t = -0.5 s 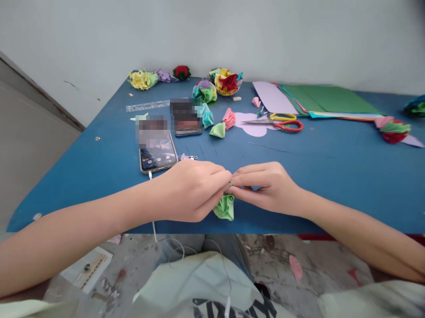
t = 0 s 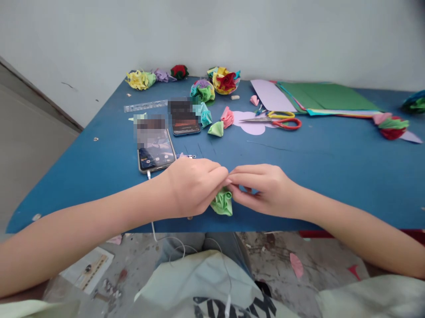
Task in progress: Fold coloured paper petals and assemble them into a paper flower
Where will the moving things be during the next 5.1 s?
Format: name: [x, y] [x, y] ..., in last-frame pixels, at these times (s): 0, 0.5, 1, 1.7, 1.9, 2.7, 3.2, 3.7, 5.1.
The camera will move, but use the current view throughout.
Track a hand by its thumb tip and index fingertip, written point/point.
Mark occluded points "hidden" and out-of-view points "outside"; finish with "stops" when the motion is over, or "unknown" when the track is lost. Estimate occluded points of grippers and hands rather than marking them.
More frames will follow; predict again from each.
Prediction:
green and pink layered paper flower: [222, 200] [227, 191] [225, 190] [225, 174] [225, 172] [222, 180] [227, 185] [228, 186] [230, 190]
left hand: [223, 182]/[213, 187] [223, 180]/[216, 186] [218, 180]/[219, 182] [240, 173]/[240, 158] [240, 176]/[238, 165] [242, 199]/[238, 177] [225, 178]/[227, 171] [223, 176]/[222, 181] [225, 177]/[218, 186]
right hand: [232, 189]/[229, 191] [233, 186]/[235, 188] [232, 184]/[232, 182] [241, 178]/[236, 175] [238, 177]/[233, 171] [232, 186]/[232, 179] [236, 176]/[230, 173] [231, 175]/[235, 175] [236, 179]/[226, 182]

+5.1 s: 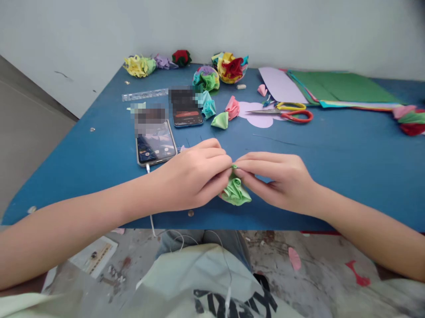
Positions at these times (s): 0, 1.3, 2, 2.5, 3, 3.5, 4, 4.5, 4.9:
green and pink layered paper flower: [234, 187] [234, 184] [231, 178] [232, 182] [234, 183] [233, 179] [238, 179] [237, 183] [235, 181]
left hand: [229, 173]/[221, 183] [230, 175]/[221, 179] [229, 170]/[228, 173] [228, 173]/[231, 175] [230, 172]/[233, 176] [229, 166]/[234, 170] [228, 166]/[233, 173] [228, 173]/[229, 175] [230, 172]/[221, 179]
right hand: [241, 175]/[230, 178] [238, 174]/[239, 174] [244, 172]/[235, 168] [241, 166]/[240, 168] [240, 170]/[244, 168] [240, 172]/[238, 169] [244, 166]/[243, 165] [242, 168]/[238, 166] [242, 171]/[237, 168]

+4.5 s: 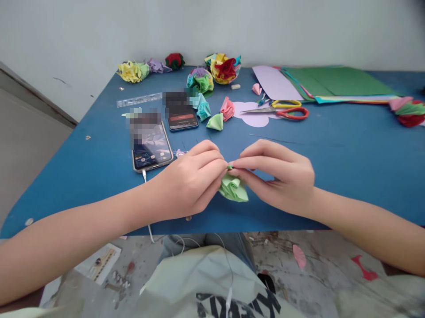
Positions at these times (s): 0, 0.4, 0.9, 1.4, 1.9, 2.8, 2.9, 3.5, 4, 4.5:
green and pink layered paper flower: [232, 185] [230, 184] [232, 192] [233, 193] [231, 184] [231, 197] [230, 198] [227, 186] [231, 182] [231, 182]
left hand: [223, 176]/[224, 178] [225, 175]/[217, 182] [229, 184]/[222, 189] [230, 184]/[222, 190] [226, 180]/[218, 185] [225, 183]/[214, 189] [226, 181]/[214, 192] [221, 177]/[214, 181] [229, 174]/[221, 181] [224, 181]/[226, 180]
right hand: [237, 170]/[233, 168] [237, 173]/[232, 171] [242, 181]/[239, 183] [240, 181]/[235, 183] [241, 183]/[236, 186] [240, 187]/[242, 189] [237, 185]/[245, 191] [233, 178]/[237, 181] [235, 181]/[236, 180] [240, 179]/[235, 180]

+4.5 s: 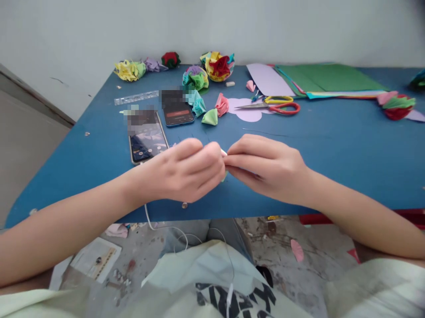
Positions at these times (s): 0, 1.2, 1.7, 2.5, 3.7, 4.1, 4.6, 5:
green and pink layered paper flower: [224, 170] [214, 161] [218, 162] [204, 147] [216, 152] [215, 155] [213, 155] [211, 156]
left hand: [217, 169]/[219, 169] [229, 185]/[235, 164] [231, 166]/[237, 168] [203, 127]/[217, 130] [218, 150]/[223, 141] [214, 141]/[219, 141] [215, 138]/[216, 145] [216, 142]/[219, 146]
right hand: [231, 167]/[227, 169] [231, 176]/[227, 178] [228, 172]/[227, 169] [231, 144]/[219, 135] [225, 159]/[218, 138] [226, 158]/[219, 143] [227, 159]/[215, 149] [225, 158]/[214, 151]

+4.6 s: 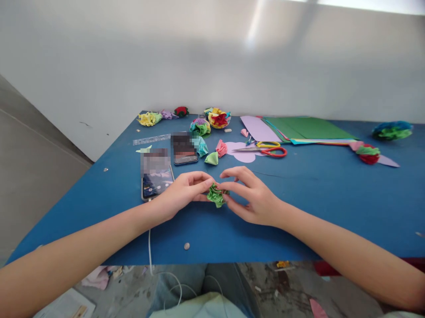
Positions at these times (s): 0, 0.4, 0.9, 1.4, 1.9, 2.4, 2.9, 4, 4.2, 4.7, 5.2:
green and pink layered paper flower: [216, 194] [215, 195] [214, 193] [216, 187] [218, 189] [218, 187] [221, 184] [220, 186] [220, 185] [220, 191] [228, 197]
turquoise folded paper petal: [202, 148] [202, 148] [202, 148] [202, 148] [202, 148] [202, 148] [202, 148] [205, 141] [223, 140] [228, 169] [232, 172]
left hand: [218, 181]/[219, 185] [219, 183]/[221, 185] [218, 181]/[220, 182] [216, 191]/[222, 176] [220, 189]/[217, 183] [217, 185]/[218, 179] [210, 184]/[217, 177] [212, 189]/[218, 182] [213, 181]/[218, 172] [218, 181]/[219, 188] [221, 193]/[213, 198]
right hand: [229, 198]/[219, 189] [227, 197]/[217, 190] [228, 199]/[215, 189] [227, 197]/[216, 177] [228, 195]/[220, 183] [230, 187]/[222, 180] [234, 162]/[230, 164] [210, 138]/[210, 139] [226, 132]/[227, 140] [230, 160]/[228, 163] [227, 164]/[228, 167]

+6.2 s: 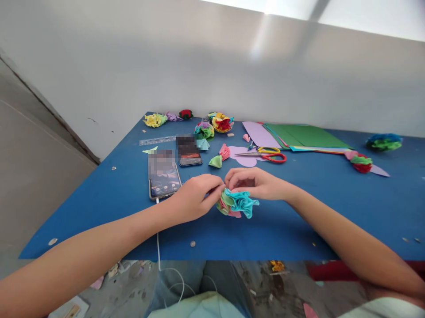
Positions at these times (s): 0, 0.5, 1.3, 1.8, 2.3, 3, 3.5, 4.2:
green and pink layered paper flower: [227, 203] [224, 201] [221, 214] [223, 197] [221, 200] [222, 199] [221, 206] hidden
turquoise folded paper petal: [242, 203] [232, 205] [228, 212] [229, 205] [228, 206] [229, 207] [228, 211] [226, 213]
left hand: [223, 188]/[222, 196] [224, 191]/[224, 195] [218, 200]/[224, 205] [219, 194]/[224, 198] [220, 194]/[220, 199] [219, 198]/[214, 201] [221, 199]/[217, 201] [223, 198]/[215, 203]
right hand: [236, 194]/[231, 192] [229, 194]/[228, 194] [229, 200]/[229, 201] [232, 193]/[230, 191] [232, 195]/[228, 193] [232, 197]/[223, 195] [231, 200]/[223, 201] [230, 204]/[225, 202]

